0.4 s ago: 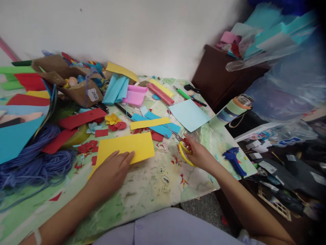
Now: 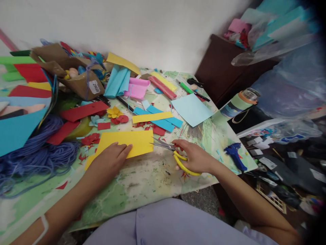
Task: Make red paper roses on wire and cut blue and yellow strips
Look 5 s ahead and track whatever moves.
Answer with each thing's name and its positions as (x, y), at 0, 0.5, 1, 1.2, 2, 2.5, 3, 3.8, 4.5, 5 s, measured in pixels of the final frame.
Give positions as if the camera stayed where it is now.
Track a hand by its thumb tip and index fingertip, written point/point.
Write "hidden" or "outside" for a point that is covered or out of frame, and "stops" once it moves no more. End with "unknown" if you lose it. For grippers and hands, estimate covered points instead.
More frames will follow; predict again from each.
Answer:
large yellow paper sheet: (125, 144) (125, 144) (125, 144) (128, 143) (125, 143) (126, 148) (124, 151) (122, 147) (128, 159) (131, 157)
scissors with red and yellow handles: (176, 152) (175, 161) (176, 162) (171, 166) (167, 164) (177, 158) (176, 159) (174, 159) (173, 159) (177, 158)
left hand: (118, 156)/(131, 148) (119, 155)/(133, 149) (118, 154)/(132, 149) (124, 153)/(135, 148) (141, 156)/(140, 156) (146, 145)/(141, 146) (146, 145)/(136, 147) (134, 142)/(127, 144) (141, 146)/(133, 148) (128, 140)/(124, 142)
right hand: (173, 169)/(172, 143) (175, 180)/(167, 152) (176, 181)/(168, 152) (171, 186)/(162, 157) (176, 173)/(170, 176) (192, 163)/(170, 175) (188, 166)/(165, 167) (179, 171)/(162, 164) (178, 171)/(170, 169) (185, 169)/(177, 169)

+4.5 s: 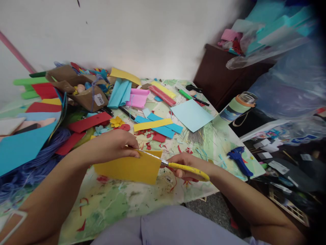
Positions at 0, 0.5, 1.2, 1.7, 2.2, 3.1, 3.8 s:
large yellow paper sheet: (128, 167) (131, 165) (135, 172) (138, 167) (141, 169) (148, 172) (154, 179)
left hand: (140, 154)/(133, 156) (128, 148)/(125, 150) (135, 153)/(131, 156) (129, 150)/(126, 152) unknown
right hand: (175, 177)/(169, 176) (181, 175)/(176, 176) (177, 175)/(181, 181) (176, 177)/(178, 178) (180, 174)/(172, 178) (173, 173)/(174, 175) (174, 172)/(170, 176)

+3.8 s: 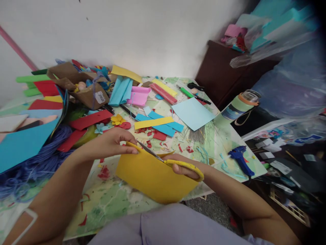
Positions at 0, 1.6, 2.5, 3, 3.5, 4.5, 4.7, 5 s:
large yellow paper sheet: (154, 177) (161, 171) (146, 156) (136, 160) (138, 160) (141, 158) stops
scissors with red and yellow handles: (168, 163) (168, 155) (174, 146) (180, 142) stops
left hand: (139, 152)/(137, 150) (137, 122)/(133, 129) (120, 141)/(129, 139) (112, 180)/(124, 177) (98, 179)/(108, 171) (121, 168)/(118, 172) stops
right hand: (174, 170)/(170, 174) (166, 171)/(166, 163) (168, 157)/(166, 144) (183, 150)/(181, 137) (170, 150)/(162, 149) (159, 156)/(166, 163) stops

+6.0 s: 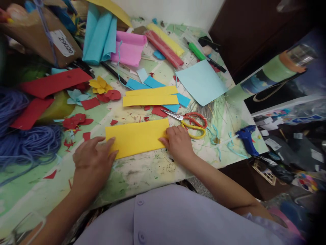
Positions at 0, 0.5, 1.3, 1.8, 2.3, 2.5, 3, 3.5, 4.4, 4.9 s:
large yellow paper sheet: (138, 137) (136, 137) (137, 138) (139, 136) (137, 131) (137, 133) (134, 132) (137, 132) stops
left hand: (114, 151)/(114, 143) (133, 161)/(143, 149) (141, 175)/(150, 153) (132, 165)/(132, 144) (141, 148)/(146, 138) (134, 155)/(141, 151) (135, 153)/(133, 155) (131, 145)/(129, 148) (126, 141)/(118, 146) (126, 141)/(116, 146)
right hand: (159, 138)/(167, 135) (159, 138)/(167, 131) (148, 175)/(150, 140) (159, 154)/(159, 134) (164, 144)/(160, 137) (170, 144)/(164, 147) (160, 147)/(161, 149) (154, 140)/(165, 146) (154, 138)/(164, 140) (154, 136)/(164, 137)

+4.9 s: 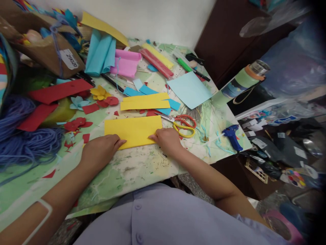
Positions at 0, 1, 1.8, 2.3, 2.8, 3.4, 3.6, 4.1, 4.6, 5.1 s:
large yellow paper sheet: (133, 131) (132, 130) (133, 132) (133, 133) (134, 125) (123, 123) (112, 120) (107, 126) (112, 122) (111, 127)
scissors with red and yellow handles: (178, 124) (178, 124) (178, 124) (178, 124) (178, 124) (176, 125) (179, 130) (181, 138) (171, 141) (172, 142)
left hand: (123, 141)/(114, 146) (127, 149)/(142, 141) (141, 167)/(143, 143) (115, 164)/(114, 139) (141, 143)/(143, 131) (138, 135)/(137, 118) (131, 131)/(129, 112) (127, 134)/(127, 113) (130, 129)/(135, 117) (140, 135)/(135, 137)
right hand: (149, 136)/(159, 138) (149, 134)/(159, 131) (132, 178)/(134, 141) (150, 156)/(151, 136) (147, 145)/(147, 136) (178, 129)/(181, 122) (189, 135)/(184, 121) (177, 154)/(177, 128) (169, 158)/(162, 134) (184, 149)/(177, 154)

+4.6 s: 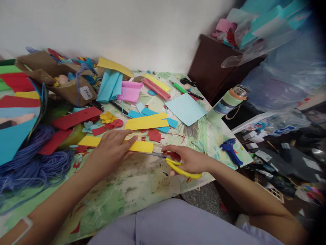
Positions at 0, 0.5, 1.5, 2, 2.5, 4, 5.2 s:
large yellow paper sheet: (117, 144) (117, 148) (120, 170) (120, 165) (124, 167) (130, 169) (137, 169)
left hand: (133, 149)/(137, 138) (141, 155)/(137, 157) (140, 156)/(131, 157) (126, 152)/(122, 154) (135, 154)/(130, 156) (136, 153)/(132, 156) (133, 152)/(129, 154)
right hand: (168, 175)/(161, 153) (177, 167)/(173, 172) (172, 172)/(161, 172) (176, 171)/(164, 172) (176, 170)/(163, 176) (172, 171)/(174, 173) (171, 166)/(175, 174)

